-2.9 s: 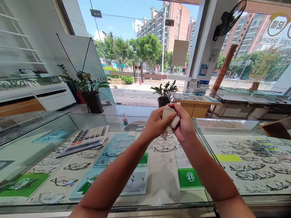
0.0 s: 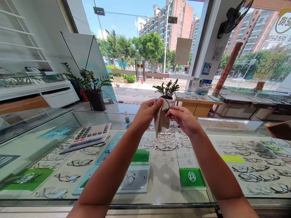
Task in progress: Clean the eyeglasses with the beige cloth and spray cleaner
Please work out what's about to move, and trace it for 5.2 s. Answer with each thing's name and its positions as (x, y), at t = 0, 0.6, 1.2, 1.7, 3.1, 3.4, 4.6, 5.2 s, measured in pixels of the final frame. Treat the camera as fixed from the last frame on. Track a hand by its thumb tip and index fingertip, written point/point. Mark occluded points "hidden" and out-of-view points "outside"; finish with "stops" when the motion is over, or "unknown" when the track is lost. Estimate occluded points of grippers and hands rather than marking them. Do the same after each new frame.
beige cleaning cloth: (162, 115) (160, 116) (162, 115) (162, 113) (177, 116) (170, 113) (162, 125) (169, 122)
dark thin-rimmed eyeglasses: (167, 110) (165, 113) (167, 112) (169, 108) (194, 97) (191, 99) (168, 109) (175, 105)
left hand: (166, 99)/(164, 108) (166, 99)/(161, 109) (169, 103)/(165, 107) (157, 94)/(166, 99) (168, 113)/(169, 116) (162, 103)/(163, 106) (169, 109)/(160, 116) (175, 114)/(165, 108)
right hand: (168, 110)/(167, 114) (165, 112)/(164, 116) (167, 111)/(167, 115) (173, 105)/(171, 109) (197, 95)/(195, 98) (191, 96)/(191, 99) (168, 107)/(168, 109) (174, 103)/(173, 106)

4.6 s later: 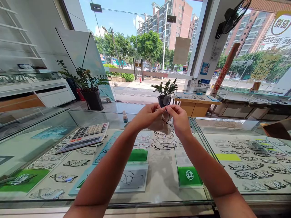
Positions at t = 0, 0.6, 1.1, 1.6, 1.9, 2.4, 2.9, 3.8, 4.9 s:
beige cleaning cloth: (160, 125) (167, 122) (167, 121) (169, 120) (170, 118) (169, 118) (168, 115) (168, 118) (160, 112)
dark thin-rimmed eyeglasses: (166, 109) (173, 105) (174, 104) (178, 102) (178, 102) (176, 102) (175, 104) (174, 105) (165, 111)
left hand: (167, 109)/(159, 115) (173, 114)/(164, 108) (171, 111)/(164, 105) (173, 113)/(164, 106) (177, 114)/(175, 112) (175, 110)/(170, 115) (178, 113)/(173, 118) (174, 105)/(170, 115) (166, 107)/(165, 105)
right hand: (166, 107)/(166, 109) (172, 103)/(171, 106) (174, 102)/(172, 106) (176, 101)/(174, 105) (176, 102)/(174, 105) (176, 101)/(174, 105) (176, 102)/(173, 104) (175, 102)/(173, 104) (166, 110)/(167, 112)

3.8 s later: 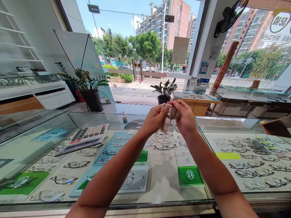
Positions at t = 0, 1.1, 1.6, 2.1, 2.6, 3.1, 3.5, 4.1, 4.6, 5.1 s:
beige cleaning cloth: (167, 118) (159, 112) (159, 112) (159, 113) (145, 108) (150, 111) (137, 109) (135, 110) (139, 108) (139, 107)
dark thin-rimmed eyeglasses: (173, 104) (164, 110) (163, 111) (163, 111) (172, 106) (173, 113) (166, 95) (166, 96) (174, 94) (171, 93)
left hand: (173, 105)/(169, 115) (165, 107)/(164, 105) (161, 100)/(162, 106) (159, 96)/(160, 105) (152, 96)/(146, 106) (170, 117)/(164, 96) (160, 106)/(144, 87) (159, 102)/(141, 87) (161, 102)/(147, 86) (160, 99)/(147, 88)
right hand: (173, 101)/(172, 103) (164, 110)/(165, 112) (164, 110)/(165, 113) (162, 111)/(162, 114) (174, 104)/(175, 105) (174, 111)/(176, 115) (175, 113)/(185, 91) (177, 109)/(190, 92) (183, 107)/(201, 90) (184, 104)/(194, 90)

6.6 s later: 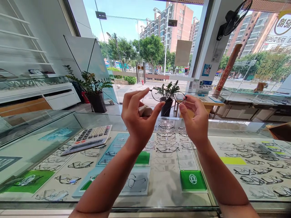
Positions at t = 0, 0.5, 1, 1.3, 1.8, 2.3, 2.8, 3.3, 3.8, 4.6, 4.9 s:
dark thin-rimmed eyeglasses: (169, 96) (173, 97) (174, 97) (170, 97) (169, 96) (173, 96) (171, 98) (171, 98) (173, 98) (171, 101) (170, 101)
right hand: (180, 106)/(185, 97) (184, 105)/(192, 95) (183, 108)/(193, 95) (183, 106)/(189, 94) (183, 106)/(190, 94) (184, 107)/(193, 96) (196, 102)/(193, 98) (196, 102)/(194, 99) (196, 101)/(194, 99) (193, 101)/(192, 100) (193, 101)/(191, 99)

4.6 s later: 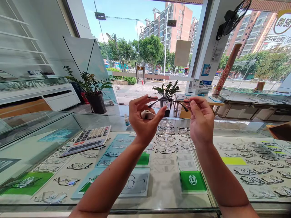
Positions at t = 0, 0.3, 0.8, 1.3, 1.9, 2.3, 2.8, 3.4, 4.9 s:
beige cleaning cloth: (147, 115) (146, 111) (158, 134) (158, 138) (135, 123) (121, 114) (114, 117) (118, 120) hidden
dark thin-rimmed eyeglasses: (169, 102) (169, 102) (173, 105) (171, 107) (169, 104) (149, 125) (143, 130) (142, 132) hidden
left hand: (166, 108)/(149, 99) (165, 104)/(148, 98) (167, 104)/(165, 109) (171, 110)/(167, 116) (140, 100)/(132, 107) (136, 113)/(122, 122) (128, 121)/(113, 126) (125, 127)/(120, 130) (162, 128)/(158, 133)
right hand: (191, 102)/(190, 100) (192, 102)/(189, 99) (174, 112)/(175, 109) (173, 116)/(173, 116) (171, 113)/(170, 114) (150, 128)/(151, 130) (146, 136)/(147, 136) (146, 137)/(149, 138) (171, 135)/(169, 134)

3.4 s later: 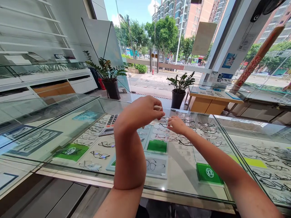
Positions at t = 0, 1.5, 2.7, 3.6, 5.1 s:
beige cleaning cloth: (157, 108) hidden hidden hidden (206, 164)
dark thin-rimmed eyeglasses: (163, 122) hidden hidden hidden (176, 118)
clear pinkish eyeglasses: hidden (193, 121) (191, 124) (190, 128) (218, 116)
left hand: (164, 115)/(159, 118) (193, 120)/(187, 125) (181, 120)/(180, 122) (180, 119)/(179, 119) (195, 155)/(198, 148)
right hand: (167, 126)/(169, 127) (198, 128)/(194, 127) (201, 130)/(199, 132) (200, 134)/(200, 136) (222, 120)/(219, 121)

